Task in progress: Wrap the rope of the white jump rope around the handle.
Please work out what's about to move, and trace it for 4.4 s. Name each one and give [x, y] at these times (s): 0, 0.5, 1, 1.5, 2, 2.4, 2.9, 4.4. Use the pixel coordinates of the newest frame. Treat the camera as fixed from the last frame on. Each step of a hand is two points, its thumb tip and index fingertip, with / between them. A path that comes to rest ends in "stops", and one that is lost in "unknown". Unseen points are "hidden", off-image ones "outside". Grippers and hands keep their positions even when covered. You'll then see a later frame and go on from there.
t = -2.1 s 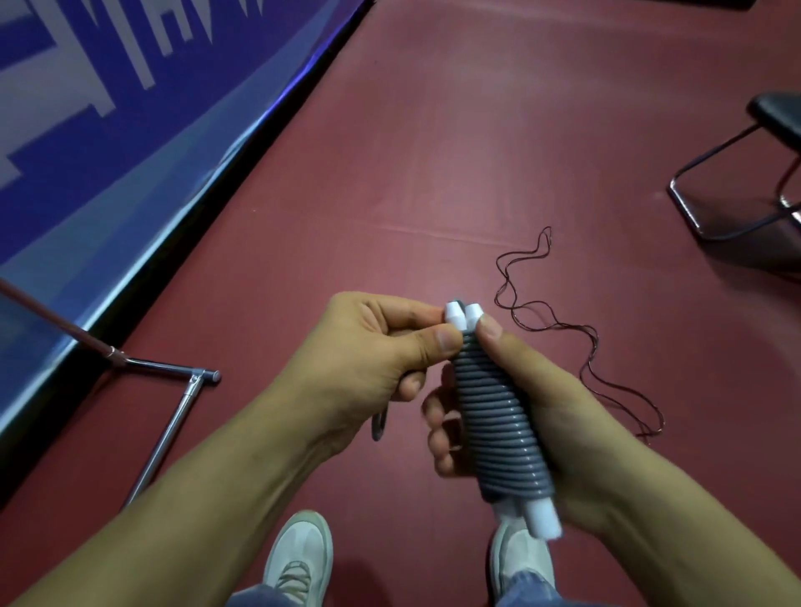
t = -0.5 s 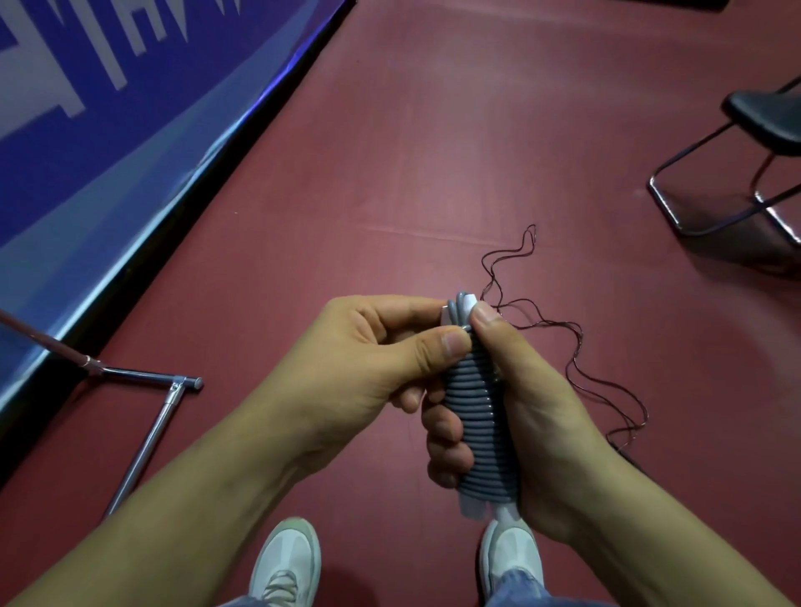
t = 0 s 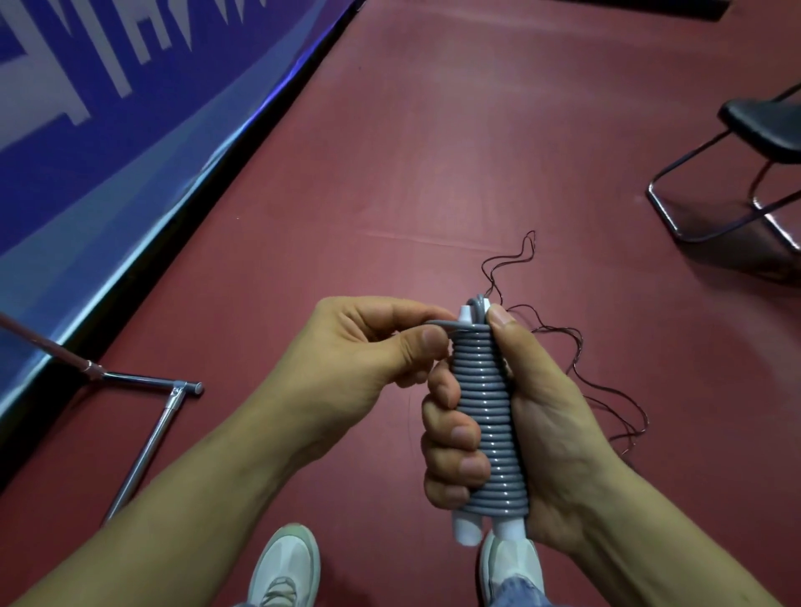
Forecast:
white-handled jump rope with grey cord: [486, 419] [494, 428] [504, 495] [495, 419] [484, 417] [489, 398] [494, 393] [500, 406]
left hand: [445, 338]/[458, 326] [448, 343]/[466, 332] [454, 406]/[508, 390] [447, 334]/[468, 350] [447, 340]/[433, 307] [424, 328]/[435, 291] [453, 328]/[457, 296] [481, 336]/[476, 317]
right hand: [490, 298]/[445, 393] [480, 312]/[455, 407] [461, 415]/[459, 569] [455, 345]/[463, 418] [464, 320]/[442, 411] [474, 314]/[450, 393] [484, 321]/[458, 394] [486, 323]/[457, 385]

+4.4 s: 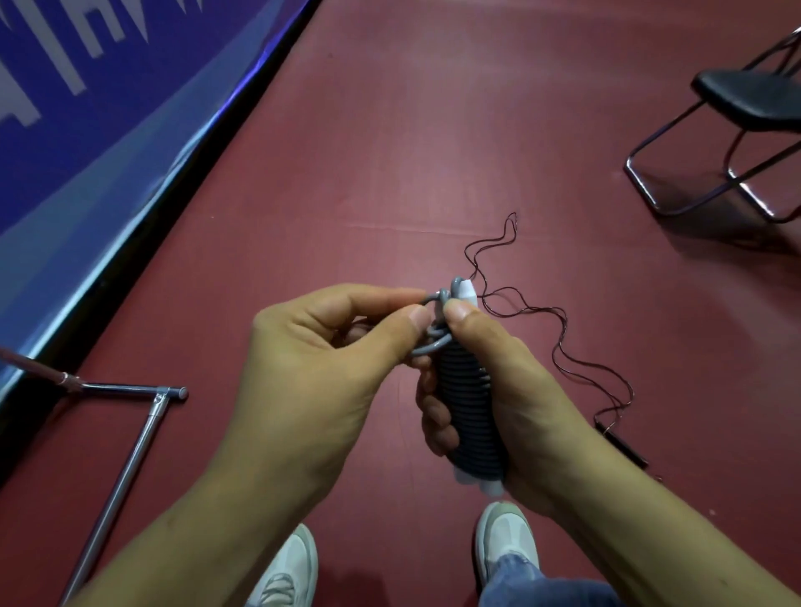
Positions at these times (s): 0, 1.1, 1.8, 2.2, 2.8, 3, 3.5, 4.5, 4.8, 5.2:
white-handled jump rope with grey cord: [466, 390] [464, 411] [462, 397] [471, 401] [486, 445] [474, 445] [458, 434] [402, 409] [401, 409] [422, 412]
left hand: [444, 320]/[437, 301] [427, 322]/[429, 298] [425, 325]/[432, 326] [430, 319]/[430, 319] [414, 357]/[405, 361] [400, 326]/[393, 338] [414, 317]/[417, 338] [357, 275]/[367, 289] [345, 262]/[357, 266] [404, 308]/[401, 320]
right hand: [447, 306]/[424, 372] [429, 333]/[429, 415] [432, 325]/[425, 391] [423, 331]/[441, 396] [414, 373]/[446, 453] [411, 366]/[434, 450] [401, 353]/[422, 433] [363, 333]/[386, 422] [365, 337]/[381, 422] [382, 346]/[418, 420]

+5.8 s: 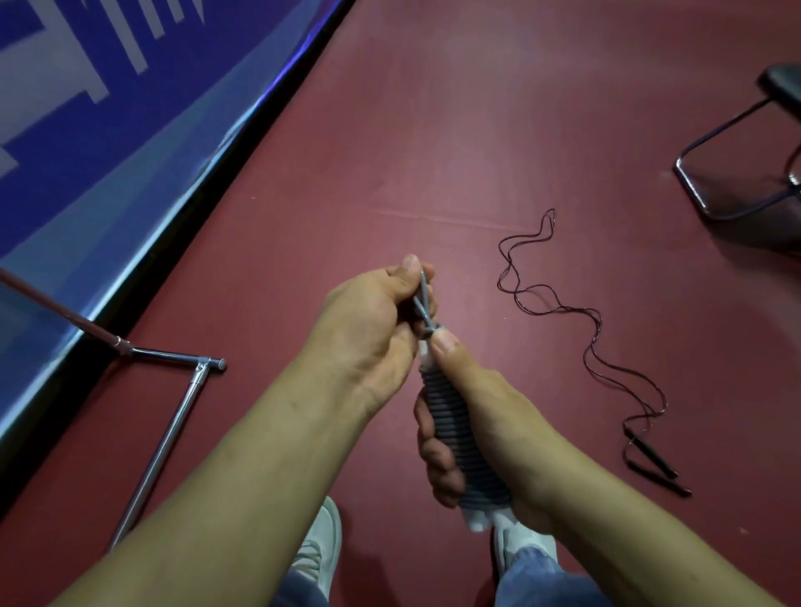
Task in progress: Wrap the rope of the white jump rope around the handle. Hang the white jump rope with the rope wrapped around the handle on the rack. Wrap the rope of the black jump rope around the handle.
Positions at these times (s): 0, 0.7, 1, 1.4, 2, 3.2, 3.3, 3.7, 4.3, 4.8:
white-handled jump rope with grey cord: [453, 419] [433, 405] [311, 349] hidden hidden hidden hidden hidden hidden hidden
black jump rope: [596, 325] [596, 325] [596, 325] [596, 325] [596, 325] [596, 325] [596, 325] [596, 325] [684, 438] [639, 431]
left hand: [416, 262]/[431, 276] [385, 219]/[400, 238] outside unknown
right hand: [433, 325]/[426, 427] [429, 295]/[408, 421] [278, 92]/[192, 367] unknown

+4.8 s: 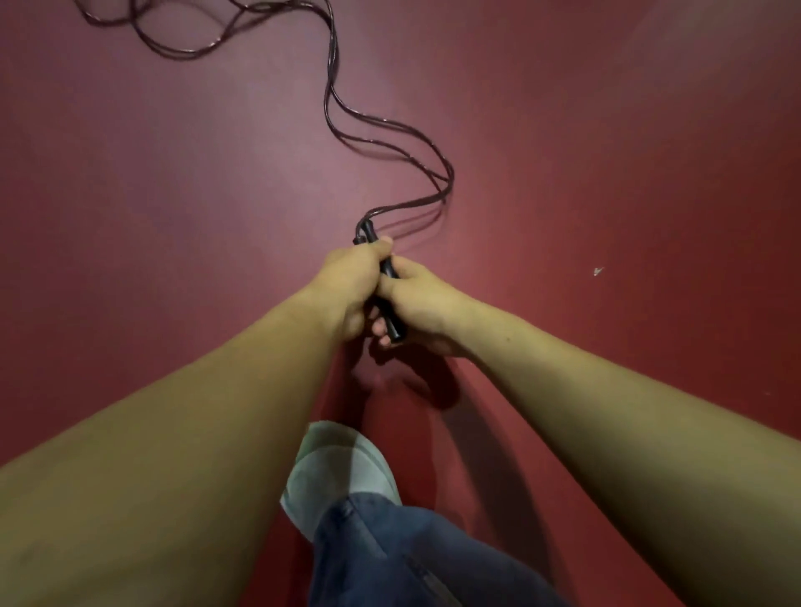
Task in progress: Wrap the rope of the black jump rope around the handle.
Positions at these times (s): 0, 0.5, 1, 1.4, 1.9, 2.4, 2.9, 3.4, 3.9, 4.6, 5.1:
left hand: [389, 241]/[398, 265] outside unknown
right hand: [367, 277]/[362, 283] outside unknown

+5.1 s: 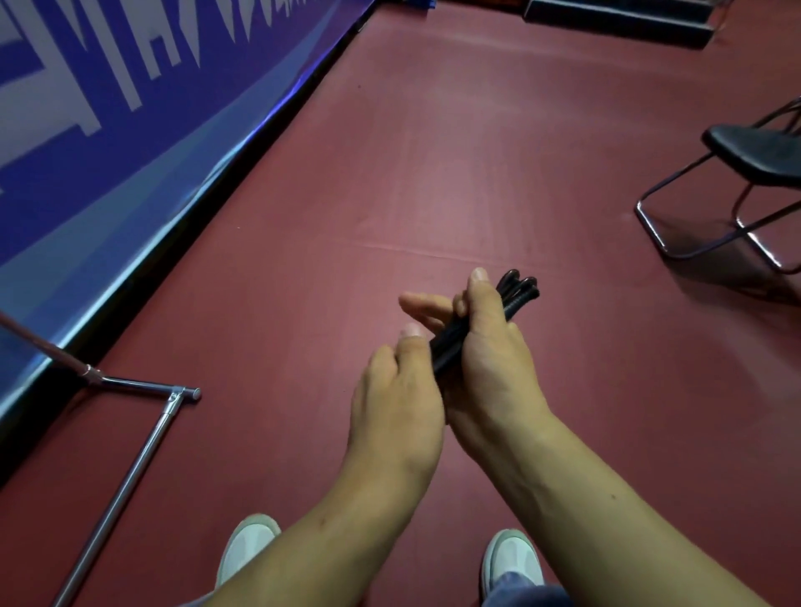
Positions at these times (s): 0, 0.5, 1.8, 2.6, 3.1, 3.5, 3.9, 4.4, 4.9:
black jump rope: [466, 330] [428, 337] [403, 412] [406, 411] [405, 400] [413, 392] [414, 390] [399, 408] [381, 433]
left hand: [418, 317]/[441, 362] [364, 294]/[358, 348] [378, 408]/[376, 418] [377, 403]/[370, 414] [381, 375]/[369, 396] [382, 378]/[369, 387] [385, 372]/[374, 388] [385, 391]/[376, 402] [375, 397]/[370, 413]
right hand: [474, 270]/[437, 321] [448, 285]/[469, 276] [405, 431]/[421, 417] [391, 450]/[429, 426] [389, 422]/[432, 424] [395, 413]/[436, 417] [392, 412]/[424, 424] [388, 431]/[430, 441] [369, 449]/[419, 457]

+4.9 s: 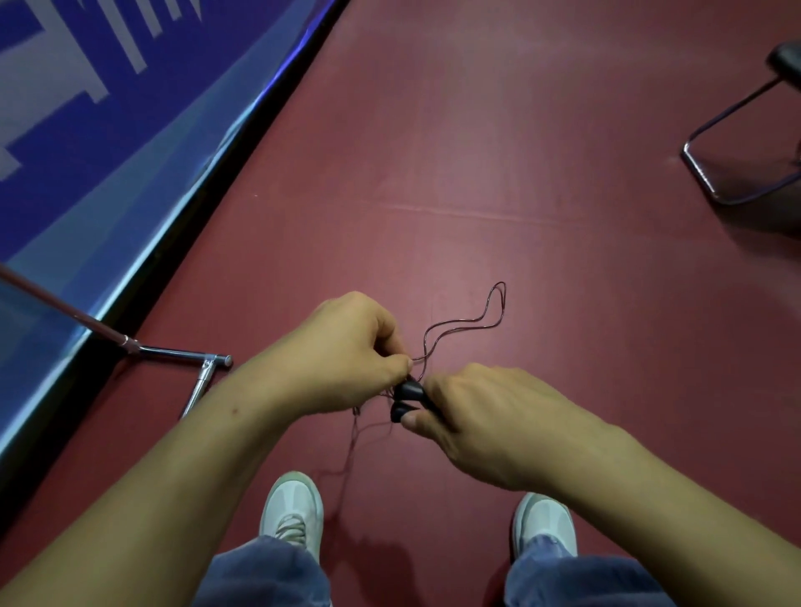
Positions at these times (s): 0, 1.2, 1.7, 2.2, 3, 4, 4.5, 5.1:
black jump rope: [411, 393] [458, 332] [484, 314] [514, 308] [493, 311] [462, 285] [464, 281] [452, 316]
left hand: [403, 356]/[398, 373] [449, 336]/[439, 349] [457, 332]/[448, 343] [483, 306]/[510, 291] [481, 289]/[488, 294] [439, 274]/[450, 268] [435, 275]/[449, 249] [459, 276]/[456, 266]
right hand: [399, 409]/[452, 417] [440, 339]/[477, 370] [469, 319]/[502, 351] [514, 283]/[518, 322] [490, 273]/[483, 331] [487, 231]/[451, 305] unknown

